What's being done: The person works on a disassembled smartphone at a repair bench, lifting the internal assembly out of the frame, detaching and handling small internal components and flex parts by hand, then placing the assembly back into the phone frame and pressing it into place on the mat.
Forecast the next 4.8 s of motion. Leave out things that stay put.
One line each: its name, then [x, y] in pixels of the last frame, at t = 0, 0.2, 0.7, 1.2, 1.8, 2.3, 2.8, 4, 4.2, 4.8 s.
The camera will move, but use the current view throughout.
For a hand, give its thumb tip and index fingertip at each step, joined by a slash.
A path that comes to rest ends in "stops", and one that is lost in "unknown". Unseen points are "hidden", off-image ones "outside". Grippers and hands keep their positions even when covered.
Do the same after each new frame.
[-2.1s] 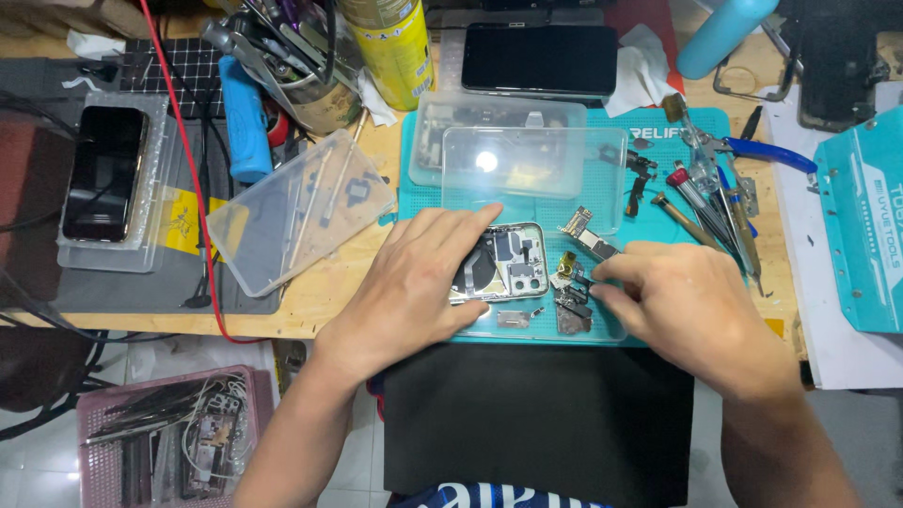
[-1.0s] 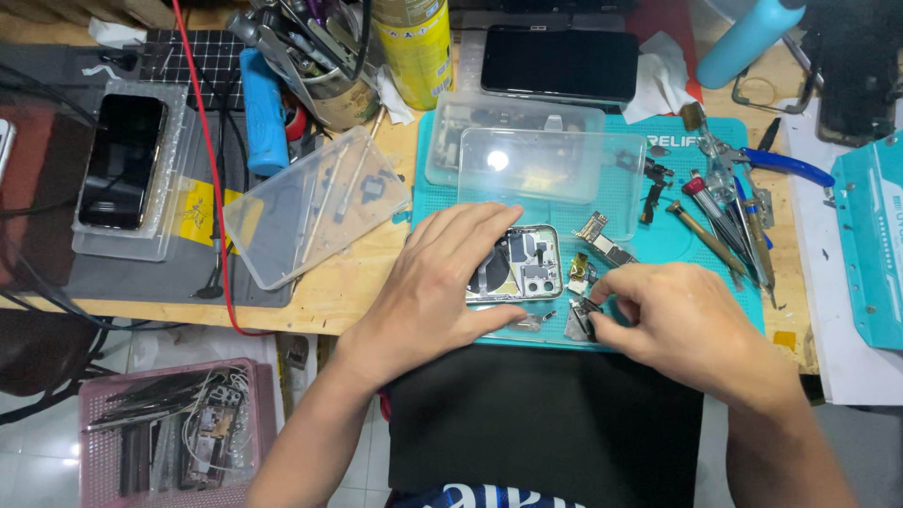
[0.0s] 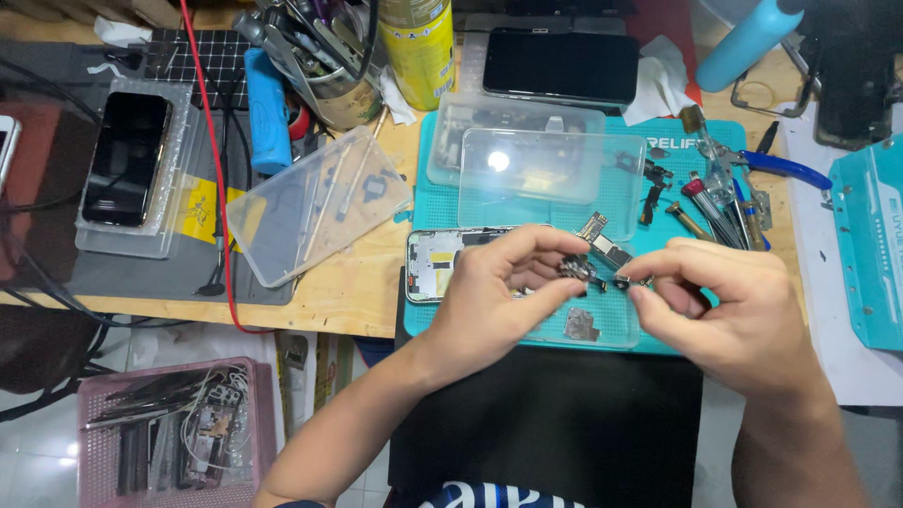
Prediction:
open smartphone frame: [477, 265] [477, 265] [477, 265] [477, 265] [486, 259] [413, 206] [425, 214] [426, 206] [419, 202] [403, 202]
black flex cable with metal connectors: [581, 271] [535, 242] [585, 302] [578, 300] [570, 299] [564, 300] hidden [574, 303] stops
small rectangular metal plate: [525, 321] [525, 321] [525, 321] [525, 321] [525, 321] [525, 321] [525, 324] [502, 261] stops
left hand: [575, 291]/[582, 250] [538, 260]/[546, 223] [574, 311]/[582, 281] [591, 329]/[582, 314] [482, 301]/[502, 212] [422, 256]/[400, 139] [436, 264]/[416, 148] [442, 255]/[409, 136] [436, 251]/[398, 129] [428, 249]/[374, 130]
right hand: [635, 298]/[628, 275] [635, 299]/[627, 283] [615, 305]/[618, 287] [608, 298]/[612, 287] [603, 292]/[608, 278] [574, 318]/[567, 290] [536, 326]/[540, 315] [609, 264]/[611, 241] [618, 273]/[620, 251] [520, 280]/[489, 250]

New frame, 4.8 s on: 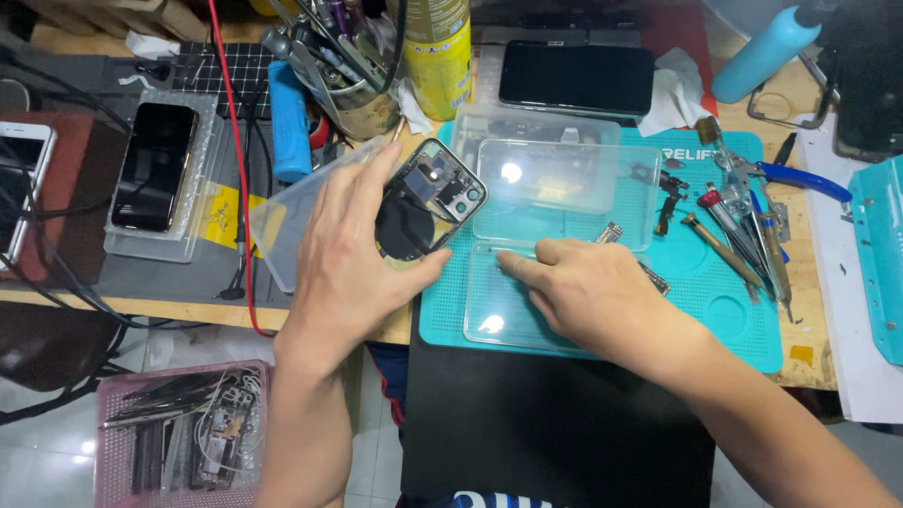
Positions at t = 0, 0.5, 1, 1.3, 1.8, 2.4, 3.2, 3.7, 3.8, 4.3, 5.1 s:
open smartphone frame: [419, 210] [437, 217] [451, 226] [479, 238] [492, 253] [505, 258] [507, 260] [475, 241] [457, 235] [440, 240] [488, 234]
left hand: [442, 256]/[391, 140] [455, 262]/[416, 145] [466, 273]/[435, 155] [485, 284]/[468, 164] [496, 299]/[489, 182] [507, 308]/[505, 189] [511, 307]/[506, 190] [481, 286]/[463, 170] [470, 281]/[444, 166] [454, 284]/[417, 173] [528, 258]/[464, 153]
right hand: [532, 289]/[502, 258] [510, 288]/[508, 279] [512, 294]/[525, 284] [653, 240]/[648, 242] [736, 264]/[725, 260] [743, 277]/[726, 276] [672, 305]/[687, 282] [609, 309]/[643, 270] [583, 293]/[593, 261] [509, 284]/[496, 250] [625, 292]/[637, 263]

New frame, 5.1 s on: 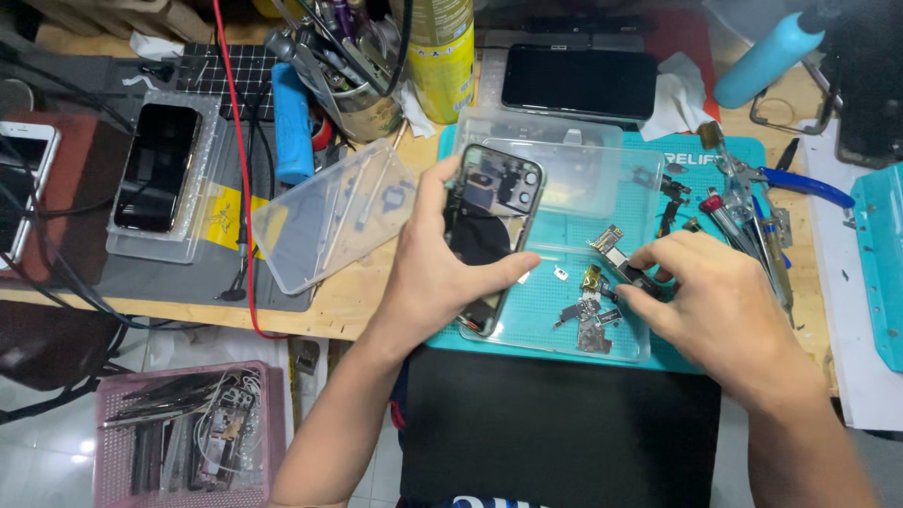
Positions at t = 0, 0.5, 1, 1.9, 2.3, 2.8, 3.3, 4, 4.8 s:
open smartphone frame: [490, 237] [532, 240] [568, 240] [570, 243] [569, 243] [567, 242] [568, 242] [566, 243] [554, 236]
phone logic board: [625, 264] [629, 243] [603, 237] [571, 238] [555, 231] [556, 230] [556, 231] [553, 234] [542, 233]
left hand: [530, 261]/[466, 156] [516, 233]/[516, 192] [532, 249]/[533, 205] [536, 260]/[531, 207] [534, 265]/[530, 207] [536, 265]/[529, 208] [536, 266]/[529, 209] [531, 262]/[526, 211] [507, 254]/[510, 215]
right hand: [627, 296]/[638, 267] [633, 288]/[655, 270] [596, 278]/[610, 220] [559, 278]/[586, 239] [559, 286]/[578, 273] [556, 281]/[575, 268] [553, 276]/[570, 261] [552, 276]/[563, 254] [540, 273]/[545, 257]

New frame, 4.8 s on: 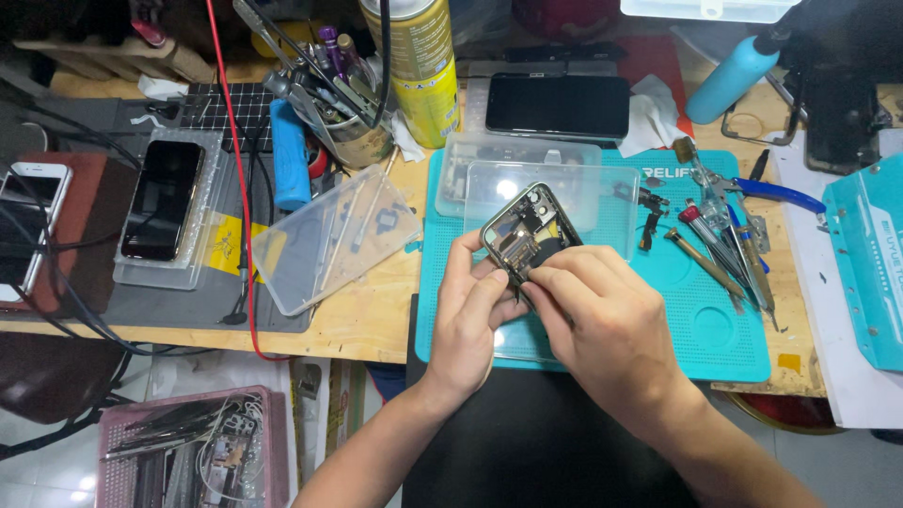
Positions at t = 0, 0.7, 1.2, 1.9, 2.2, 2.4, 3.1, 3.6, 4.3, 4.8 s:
open smartphone frame: [543, 254] [548, 256] [550, 259] [551, 259] [552, 260] [552, 260] [552, 289] [554, 301] stops
phone logic board: [521, 253] [526, 253] [528, 253] [528, 253] [527, 254] [528, 254] [525, 270] [533, 277] stops
left hand: [499, 273]/[500, 235] [510, 276]/[509, 238] [515, 281]/[514, 241] [514, 283]/[515, 243] [511, 283]/[515, 245] [510, 282]/[513, 244] [524, 307]/[521, 226] [512, 306]/[530, 230] [513, 304]/[535, 232] [524, 315]/[534, 230]
right hand: [529, 290]/[533, 274] [538, 291]/[554, 276] [538, 289]/[543, 266] [536, 287]/[538, 261] [532, 286]/[536, 263] [530, 282]/[533, 262] [571, 280]/[565, 233] [552, 338]/[525, 267] [537, 333]/[536, 299] [580, 295]/[582, 266]

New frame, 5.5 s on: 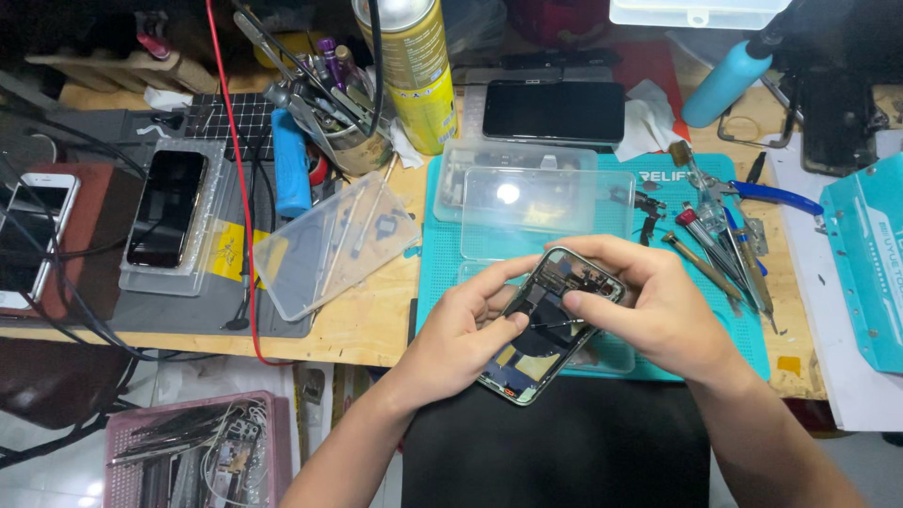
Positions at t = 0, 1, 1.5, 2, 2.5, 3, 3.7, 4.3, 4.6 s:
left hand: [525, 321]/[546, 260] [528, 329]/[543, 259] [532, 330]/[545, 259] [532, 329]/[548, 256] [535, 331]/[548, 257] [535, 332]/[549, 258] [537, 335]/[548, 256] [554, 301]/[539, 281] [549, 305]/[534, 288]
right hand: [571, 302]/[553, 254] [583, 291]/[567, 256] [584, 289]/[571, 258] [583, 291]/[575, 257] [586, 288]/[573, 260] [587, 290]/[571, 262] [584, 288]/[571, 262] [568, 305]/[561, 273] [568, 312]/[558, 275]

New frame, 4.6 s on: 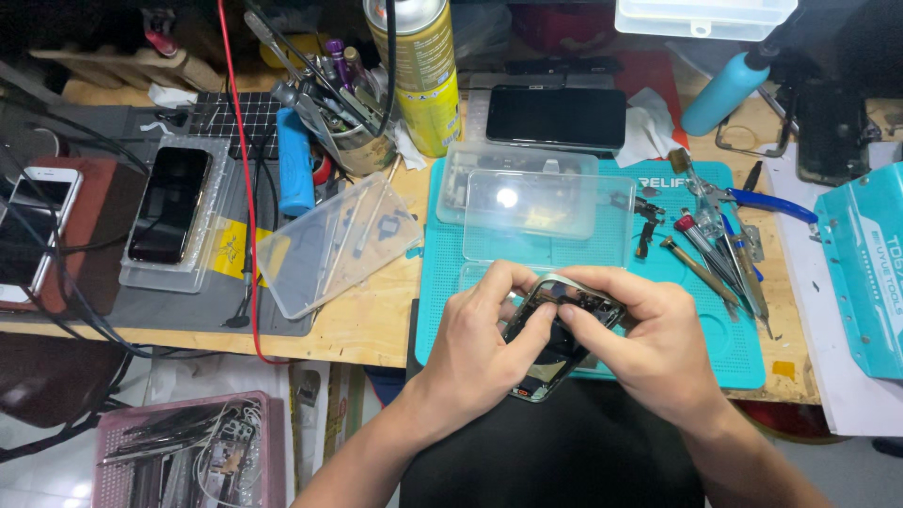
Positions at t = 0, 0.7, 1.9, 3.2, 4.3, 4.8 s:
phone logic board: [546, 302] [543, 303] [548, 299] [566, 298] stops
left hand: [548, 308]/[534, 291] [547, 312]/[533, 291] [544, 332]/[539, 272] [550, 317]/[557, 301] [553, 314]/[560, 304] [557, 316]/[562, 305]
right hand: [567, 316]/[557, 279] [564, 315]/[554, 284] [574, 302]/[566, 275] [572, 303]/[570, 285] [581, 306]/[572, 293] [579, 306]/[576, 296]

